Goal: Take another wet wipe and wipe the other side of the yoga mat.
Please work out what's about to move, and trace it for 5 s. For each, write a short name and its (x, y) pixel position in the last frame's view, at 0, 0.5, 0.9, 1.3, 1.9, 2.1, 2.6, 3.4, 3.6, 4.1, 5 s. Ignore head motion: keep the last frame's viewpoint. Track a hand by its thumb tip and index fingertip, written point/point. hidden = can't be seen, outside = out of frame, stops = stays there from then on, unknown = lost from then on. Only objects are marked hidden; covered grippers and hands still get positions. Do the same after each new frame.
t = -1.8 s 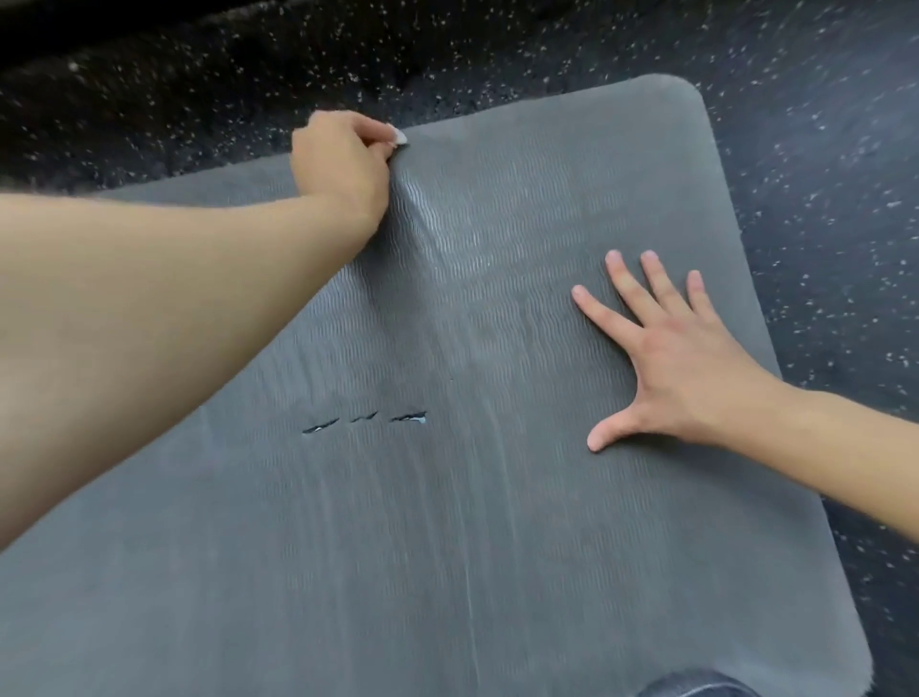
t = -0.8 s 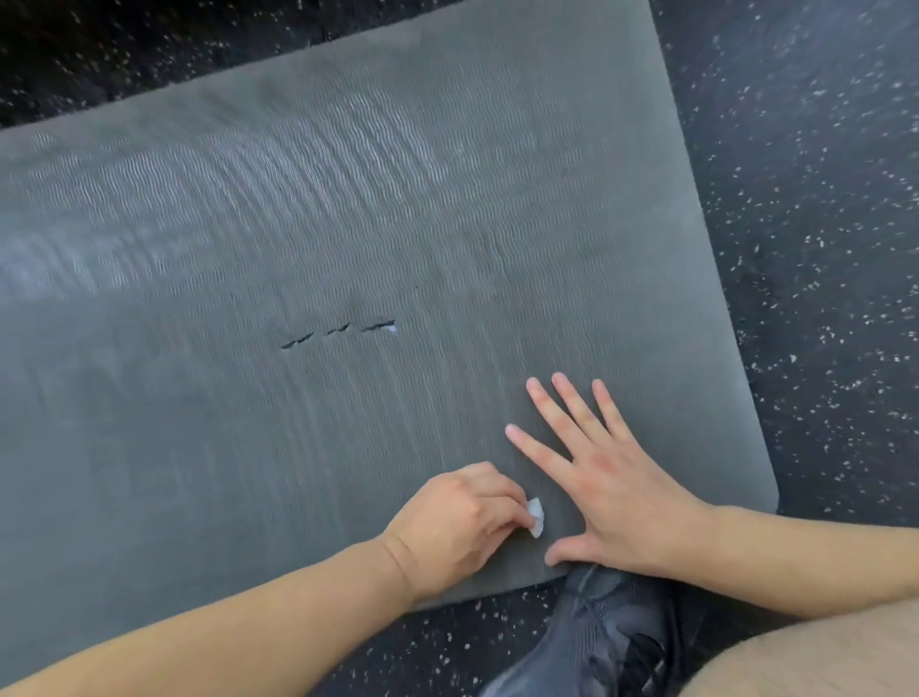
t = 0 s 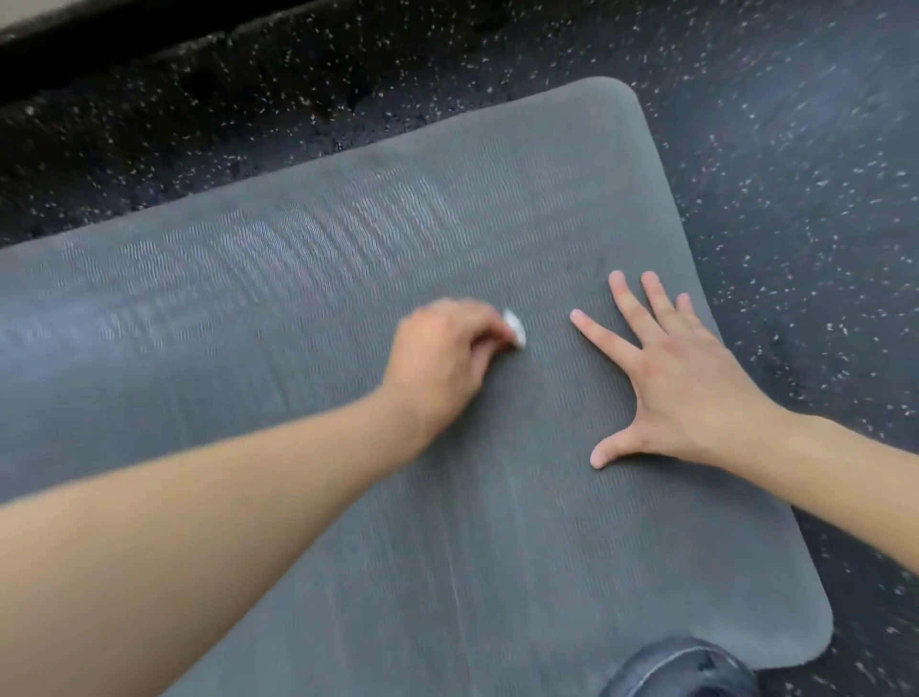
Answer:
white wet wipe: (514, 329) (601, 650) (494, 315) (475, 191) (611, 554) (624, 611) (513, 206) (565, 290) (615, 438) (633, 586) (513, 99)
left hand: (501, 340)/(513, 339) (581, 656)/(596, 662) (476, 328)/(489, 319) (466, 193)/(470, 191) (600, 556)/(613, 560) (614, 619)/(630, 620) (498, 218)/(507, 202) (547, 306)/(554, 301) (600, 461)/(615, 455) (613, 593)/(629, 588) (514, 94)/(518, 91)
right hand: (579, 464)/(578, 299) outside/(566, 503) (583, 522)/(604, 360) (592, 452)/(637, 284) (588, 634)/(622, 468) outside/(626, 555) (612, 466)/(584, 281) (610, 474)/(601, 287) (620, 621)/(622, 416) (622, 665)/(630, 491) (606, 451)/(634, 276)

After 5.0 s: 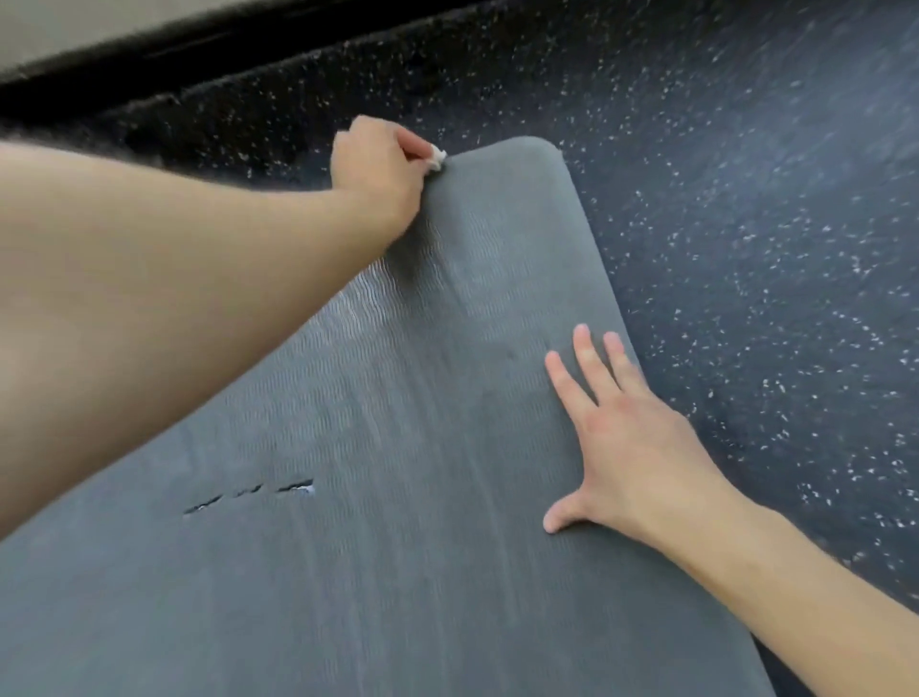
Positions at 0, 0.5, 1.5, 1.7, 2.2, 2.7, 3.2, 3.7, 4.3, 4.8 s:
white wet wipe: (435, 158) (583, 469) outside outside (480, 131) (536, 248) (600, 383) (648, 631) (682, 684) (522, 134)
left hand: (436, 153)/(440, 151) (559, 471)/(574, 470) outside outside (462, 140)/(470, 136) (541, 291)/(543, 285) (556, 386)/(562, 405) (606, 624)/(611, 654) (624, 665)/outside (490, 140)/(495, 139)
right hand: (524, 519)/(550, 331) (537, 557)/(578, 373) outside/(625, 589) outside/(624, 588) (527, 346)/(549, 183) (531, 337)/(551, 186) (632, 654)/(631, 421) (634, 678)/(632, 441) (637, 577)/(614, 411) (579, 404)/(575, 221)

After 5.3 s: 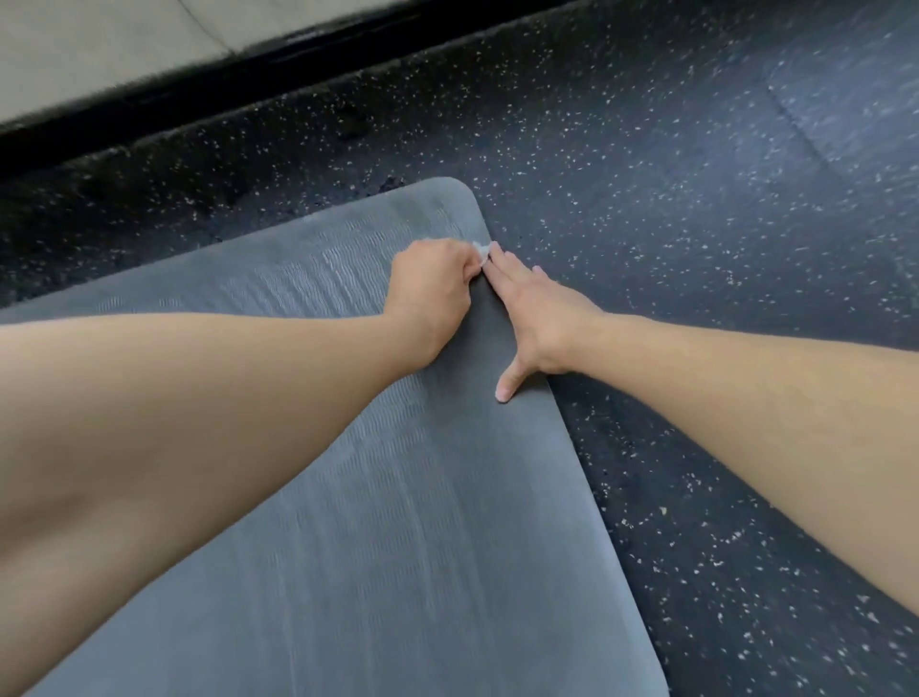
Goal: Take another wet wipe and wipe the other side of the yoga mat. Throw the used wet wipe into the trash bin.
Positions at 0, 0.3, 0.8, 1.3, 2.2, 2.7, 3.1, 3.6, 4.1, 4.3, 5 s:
white wet wipe: (481, 253) (504, 306) (549, 437) (603, 585) outside (241, 692) hidden hidden hidden hidden outside
left hand: (460, 263)/(458, 282) (476, 310)/(474, 311) (508, 460)/(516, 472) (568, 614)/(579, 640) outside outside/(266, 655) unknown
right hand: (493, 409)/(488, 245) (518, 375)/(543, 321) (541, 504)/(533, 369) (592, 628)/(560, 418) outside/(538, 628) outside/(296, 685) unknown

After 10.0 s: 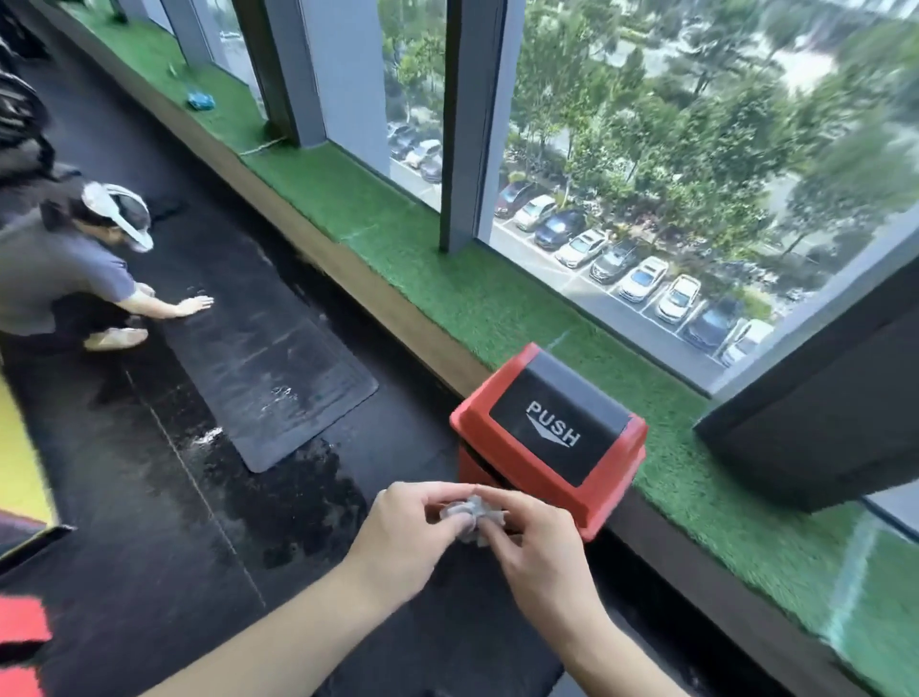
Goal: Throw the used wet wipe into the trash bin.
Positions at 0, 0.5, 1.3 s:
white wet wipe: (474, 517) (501, 405) (548, 410)
black trash bin push flap: (560, 415) (560, 415) (574, 401)
left hand: (467, 521)/(484, 494) (497, 401)/(507, 392) (550, 411)/(550, 406)
right hand: (487, 525)/(463, 498) (537, 410)/(562, 378) (587, 428)/(608, 379)

